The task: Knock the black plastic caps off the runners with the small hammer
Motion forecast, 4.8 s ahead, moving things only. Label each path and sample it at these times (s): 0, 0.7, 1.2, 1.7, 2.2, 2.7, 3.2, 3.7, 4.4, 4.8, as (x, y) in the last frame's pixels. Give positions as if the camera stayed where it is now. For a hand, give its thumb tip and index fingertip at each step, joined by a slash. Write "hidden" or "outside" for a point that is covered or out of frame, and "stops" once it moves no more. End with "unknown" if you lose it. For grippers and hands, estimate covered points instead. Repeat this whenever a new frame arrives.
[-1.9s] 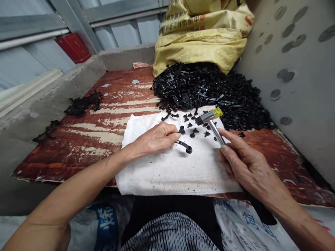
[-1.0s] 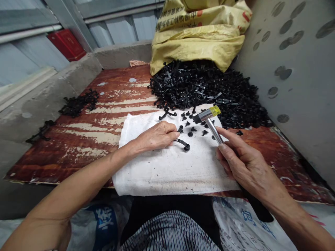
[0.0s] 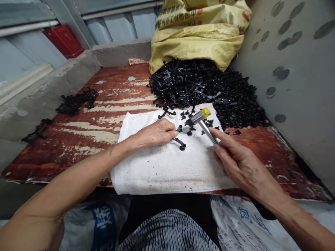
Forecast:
small hammer with yellow tip: (215, 142) (202, 134) (215, 136) (213, 138) (220, 143) (211, 148) (216, 143) stops
black plastic runner: (175, 139) (174, 139) (137, 112) hidden hidden hidden hidden hidden hidden hidden
black plastic runner: (166, 112) (166, 112) (166, 112) (168, 112) (188, 134) (192, 148) (193, 151) (179, 146) (179, 141) (179, 141)
left hand: (177, 135)/(168, 140) (176, 135)/(167, 140) (139, 111)/(135, 115) (168, 117)/(169, 112) (183, 122)/(179, 124) (184, 147)/(183, 147) (191, 154)/(187, 156) (187, 138)/(179, 146) (185, 133)/(179, 139) (185, 132)/(180, 139)
right hand: (214, 146)/(207, 129) (209, 144)/(194, 124) (212, 137)/(208, 121) (210, 137)/(208, 126) (205, 140)/(206, 143) (198, 146)/(202, 150) (203, 141)/(205, 143) (206, 141)/(205, 139) (209, 141)/(206, 136) (210, 141)/(206, 137)

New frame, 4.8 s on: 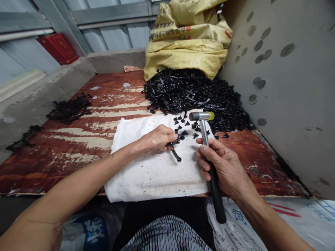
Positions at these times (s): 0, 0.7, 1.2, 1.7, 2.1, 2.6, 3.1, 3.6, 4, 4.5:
small hammer with yellow tip: (206, 145) (204, 145) (210, 145) (226, 144) (201, 141) (200, 143) (205, 141) (203, 143) (213, 143) (213, 144)
black plastic runner: (172, 146) (170, 141) (169, 141) (168, 142) (166, 142) (182, 155) (170, 141) (167, 141) (172, 134) (173, 132)
left hand: (178, 136)/(173, 143) (177, 137)/(171, 140) (176, 137)/(169, 142) (176, 137)/(168, 141) (176, 139)/(167, 142) (188, 151)/(180, 150) (173, 139)/(170, 139) (168, 135)/(168, 140) (176, 132)/(169, 130) (174, 131)/(170, 130)
right hand: (199, 145)/(197, 141) (199, 145)/(200, 146) (211, 150)/(202, 133) (219, 152)/(211, 124) (214, 155)/(201, 134) (190, 141)/(193, 145) (205, 144)/(197, 137) (204, 147)/(196, 135) (213, 146)/(207, 135) (212, 147)/(207, 135)

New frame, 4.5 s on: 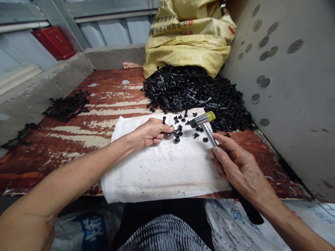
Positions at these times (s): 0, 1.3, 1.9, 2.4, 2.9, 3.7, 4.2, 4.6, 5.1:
small hammer with yellow tip: (214, 145) (210, 144) (200, 137) (214, 138) (204, 131) (217, 143) stops
black plastic runner: (173, 132) (173, 132) (172, 132) (171, 135) (164, 145) (177, 137) stops
left hand: (174, 131)/(170, 130) (175, 131)/(167, 126) (174, 131)/(168, 127) (174, 130)/(169, 129) (168, 137)/(166, 140) (183, 129)/(178, 132) stops
right hand: (214, 148)/(208, 135) (210, 148)/(202, 133) (215, 148)/(199, 127) (214, 144)/(202, 126) (212, 139)/(198, 124) (218, 145)/(211, 133) stops

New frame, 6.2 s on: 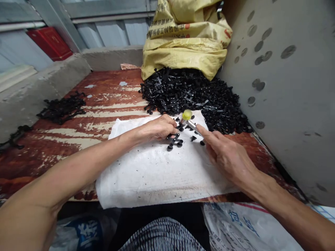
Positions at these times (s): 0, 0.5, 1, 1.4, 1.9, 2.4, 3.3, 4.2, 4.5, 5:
small hammer with yellow tip: (202, 133) (213, 130) (202, 141) (211, 153) (234, 160) (240, 163) stops
black plastic runner: (174, 139) (174, 140) (181, 156) (183, 157) (195, 154) (198, 151) stops
left hand: (177, 133)/(174, 136) (177, 133)/(174, 137) (189, 149)/(182, 150) (188, 150)/(180, 161) (201, 151)/(197, 158) (204, 147)/(201, 153) (204, 149)/(198, 154) (203, 147)/(197, 155) stops
right hand: (211, 141)/(198, 123) (213, 139)/(201, 120) (195, 141)/(200, 146) (201, 152)/(204, 154) (232, 160)/(229, 162) (239, 161)/(236, 162) (238, 161)/(235, 164) stops

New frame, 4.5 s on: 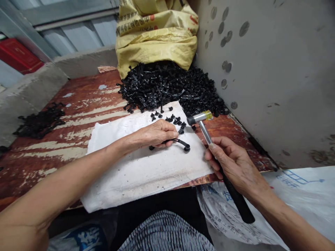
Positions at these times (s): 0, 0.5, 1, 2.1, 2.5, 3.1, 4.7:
small hammer with yellow tip: (210, 144) (210, 143) (210, 143) (211, 143) (211, 143) (211, 143) (213, 137)
left hand: (178, 136)/(171, 144) (176, 136)/(170, 142) (177, 137)/(171, 144) (178, 136)/(170, 143) (177, 135)/(169, 143) (178, 136)/(169, 142) (175, 137)/(165, 139)
right hand: (207, 143)/(207, 146) (207, 142)/(206, 147) (206, 143)/(207, 148) (207, 143)/(208, 147) (207, 143)/(207, 146) (207, 143)/(207, 146) (214, 142)/(200, 122)

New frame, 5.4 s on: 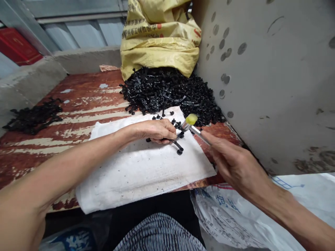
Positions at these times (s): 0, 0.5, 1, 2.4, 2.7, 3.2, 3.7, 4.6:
small hammer with yellow tip: (207, 142) (208, 148) (213, 140) (234, 137) stops
handful of black plastic caps: hidden hidden hidden hidden hidden (206, 106) (202, 91) (157, 141)
left hand: (176, 141)/(167, 141) (176, 141)/(165, 146) (61, 69)/(30, 79) (222, 112)/(214, 100) (216, 108)/(211, 102) (208, 105)/(209, 103) (199, 98)/(204, 100) (213, 118)/(201, 103)
right hand: (210, 152)/(197, 132) (206, 152)/(198, 138) (208, 138)/(210, 134) (232, 133)/(225, 131) (232, 133)/(225, 131) (235, 131)/(228, 131) (236, 133)/(230, 130) (234, 132)/(226, 130)

